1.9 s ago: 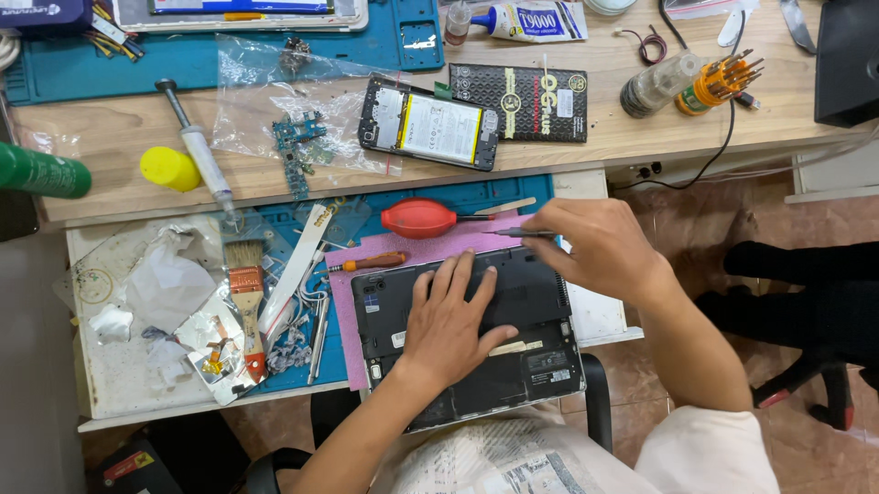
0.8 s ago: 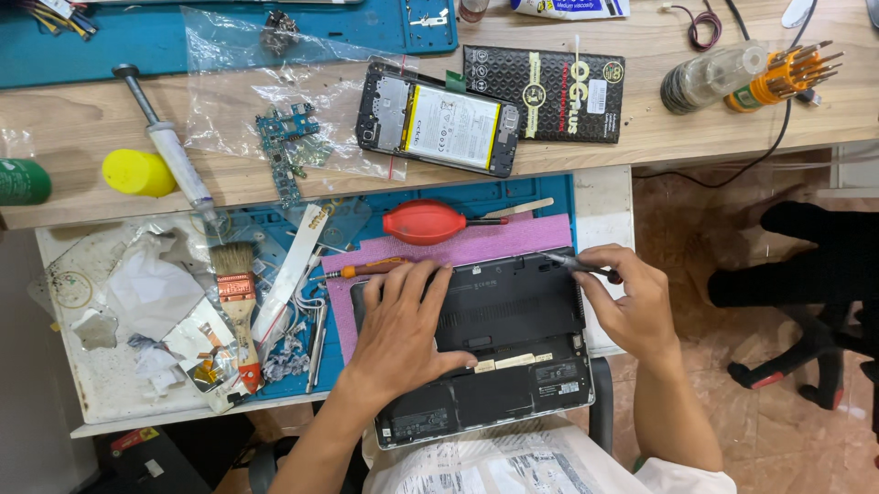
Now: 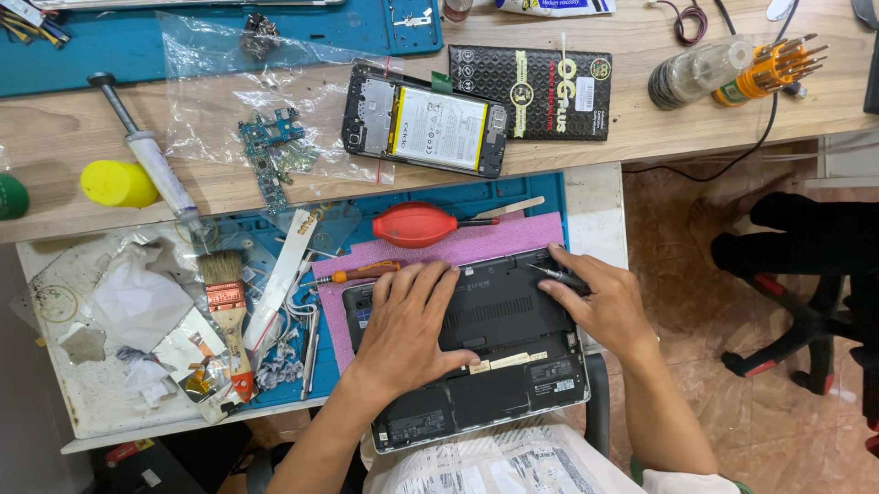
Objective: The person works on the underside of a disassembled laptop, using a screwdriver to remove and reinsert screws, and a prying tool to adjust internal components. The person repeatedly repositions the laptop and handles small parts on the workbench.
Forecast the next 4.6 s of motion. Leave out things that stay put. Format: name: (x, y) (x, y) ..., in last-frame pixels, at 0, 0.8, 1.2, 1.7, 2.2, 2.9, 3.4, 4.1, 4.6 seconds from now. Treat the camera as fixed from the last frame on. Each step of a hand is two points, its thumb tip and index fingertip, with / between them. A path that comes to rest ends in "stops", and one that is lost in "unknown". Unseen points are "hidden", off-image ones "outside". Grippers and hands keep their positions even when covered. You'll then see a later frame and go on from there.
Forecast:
black laptop: (467, 350) (465, 353) (462, 357) (462, 359) (463, 360) (465, 364) (465, 364) (466, 366) (469, 372)
silver screwdriver with red cap: (564, 279) (509, 284) (515, 297) hidden hidden (467, 281) (446, 280) (452, 282) (464, 284)
left hand: (476, 360)/(458, 271) (472, 362)/(458, 272) (469, 360)/(457, 272) (472, 362)/(456, 270) (474, 365)/(457, 272) (459, 361)/(434, 261) (459, 359)/(435, 262) (458, 368)/(436, 260) (450, 374)/(423, 266)
right hand: (545, 280)/(549, 248) (508, 286)/(505, 282) (501, 288)/(502, 284) (484, 278)/(486, 270) (491, 289)/(486, 254) (476, 287)/(475, 282) (453, 287)/(445, 267) (457, 286)/(440, 252) (460, 277)/(446, 254)

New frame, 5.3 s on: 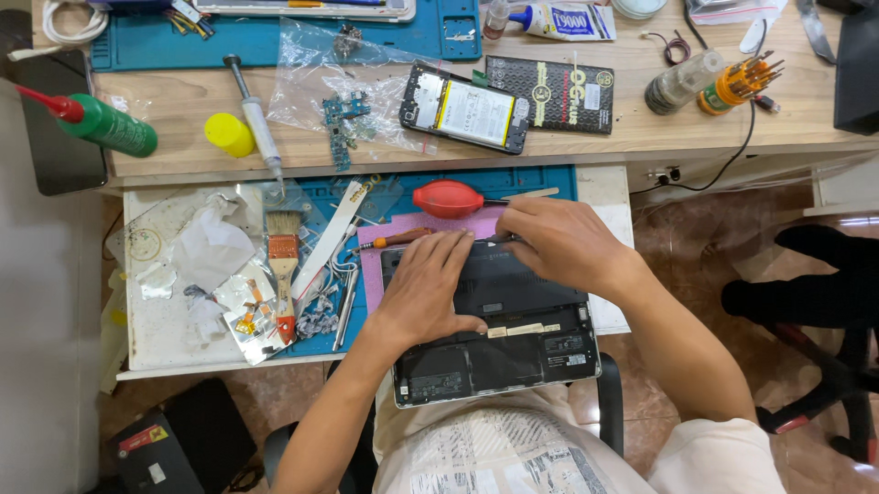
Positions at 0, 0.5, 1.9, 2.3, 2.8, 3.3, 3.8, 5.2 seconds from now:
black laptop bottom cover: (485, 283) (487, 278) (492, 305) (491, 302) (492, 308) (487, 311) (490, 316) (492, 340)
silver screwdriver with red cap: (505, 239) (609, 243) (616, 279) (566, 241) (535, 210) (522, 207) stops
orange-handled screwdriver: (396, 239) (396, 239) (396, 239) (396, 239) (396, 239) (392, 240) (381, 236) (521, 239)
left hand: (482, 330)/(474, 235) (484, 323)/(486, 229) (478, 272)/(479, 269) (474, 272)/(476, 262) (475, 277)/(474, 271) (469, 278)/(466, 273) (478, 280)/(474, 274) (403, 303)/(398, 289)
right hand: (513, 241)/(503, 234) (589, 250)/(597, 244) (589, 283)/(595, 263) (563, 255)/(564, 235) (536, 218)/(534, 211) (406, 245)/(403, 242) (402, 244)/(398, 235) (526, 243)/(527, 234)

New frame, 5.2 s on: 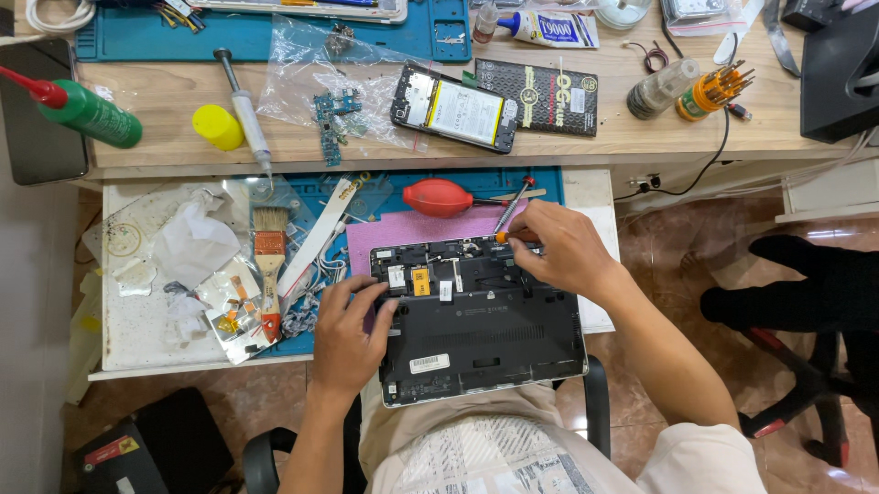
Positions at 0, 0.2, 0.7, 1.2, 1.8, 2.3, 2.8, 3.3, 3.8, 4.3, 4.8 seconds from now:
orange-handled screwdriver: (508, 237) (502, 237) (499, 231) (496, 226) (486, 233) (493, 234) (490, 237) (492, 234) (495, 224) (492, 220) (488, 220)
left hand: (391, 300)/(386, 286) (395, 299)/(388, 286) (389, 297)/(381, 281) (375, 304)/(372, 287) (437, 390)/(418, 299) (446, 400)/(402, 299) (333, 331)/(339, 264) (480, 247)/(494, 186) (496, 242)/(506, 176) (502, 243)/(503, 170) (499, 239)/(499, 179)
right hand: (513, 242)/(514, 233) (506, 241)/(502, 235) (496, 239)/(477, 233) (483, 227)/(486, 203) (485, 236)/(476, 209) (491, 231)/(493, 209) (492, 235)/(493, 217) (490, 240)/(495, 216) (500, 231)/(493, 209) (491, 234)/(497, 214) (488, 238)/(494, 206)

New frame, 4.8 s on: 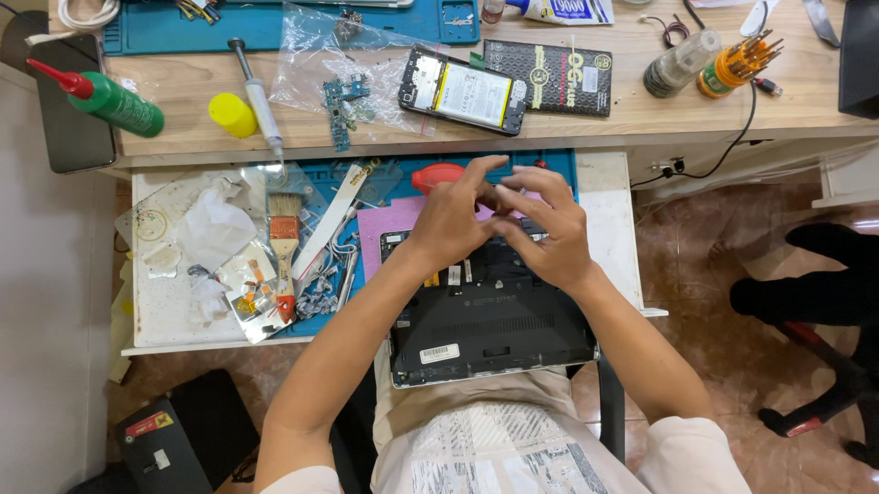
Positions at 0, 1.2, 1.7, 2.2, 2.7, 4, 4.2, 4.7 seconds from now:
black laptop bottom cover: (490, 324) (490, 324) (490, 324) (490, 324) (490, 324) (492, 357) (492, 373) (477, 261)
orange-handled screwdriver: (492, 200) (594, 181) (669, 219) (661, 236) (692, 275) (628, 368) (626, 389) (591, 261)
left hand: (506, 221)/(505, 159) (527, 209)/(531, 196) (525, 193)/(537, 187) (615, 89)/(615, 94) (557, 205)/(561, 167) (446, 381)/(401, 334) (446, 397)/(401, 351) (426, 285)/(391, 243)
right hand: (493, 219)/(498, 186) (608, 180)/(638, 141) (694, 220)/(725, 199) (680, 234)/(701, 216) (710, 268)/(710, 244) (602, 357)/(607, 332) (598, 376)/(607, 350) (574, 262)/(581, 235)

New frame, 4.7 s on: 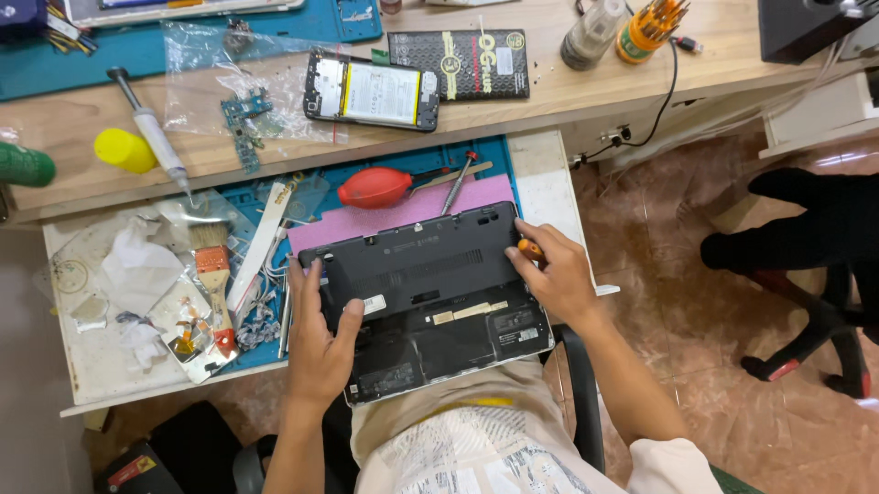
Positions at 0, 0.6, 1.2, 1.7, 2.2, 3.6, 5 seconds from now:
silver screwdriver with red cap: (457, 184) (457, 184) (454, 192) (451, 199) (452, 178) (543, 128) (602, 130)
orange-handled screwdriver: (529, 248) (482, 193) (404, 207) (410, 187) stops
left hand: (354, 301)/(317, 261) (342, 292)/(303, 252) (245, 299)/(248, 265) (275, 293)/(282, 261) (310, 289)/(309, 259) (358, 297)/(350, 263) (475, 173)/(472, 175)
right hand: (512, 251)/(516, 224) (496, 205)/(469, 188) (414, 193)/(413, 195) (459, 185)/(464, 192) (480, 192)/(466, 177) (541, 130)/(534, 121) (593, 141)/(595, 129)

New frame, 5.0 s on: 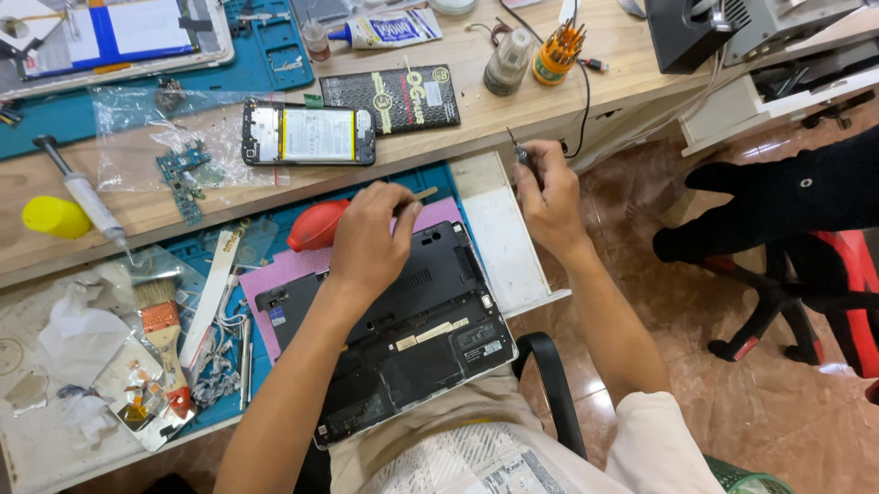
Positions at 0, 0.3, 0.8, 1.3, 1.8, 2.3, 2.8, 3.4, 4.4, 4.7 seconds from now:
silver screwdriver with red cap: (523, 155) (497, 111) (474, 101) (468, 224) (467, 244) (510, 280) (511, 286) (534, 279) (518, 138) (474, 85)
left hand: (416, 206)/(414, 208) (407, 155)/(407, 149) (391, 148)/(405, 145) (447, 210)/(448, 203) (439, 250)/(442, 247) (460, 260)/(464, 254) (467, 274)/(471, 270) (473, 273)/(476, 270) (466, 119)/(462, 122) (430, 144)/(425, 143)
right hand: (519, 166)/(520, 154) (491, 110)/(488, 105) (496, 107)/(484, 104) (460, 211)/(451, 203) (467, 252)/(474, 224) (495, 280)/(494, 267) (511, 282)/(499, 275) (531, 281)/(550, 260) (516, 141)/(521, 134) (480, 99)/(488, 105)

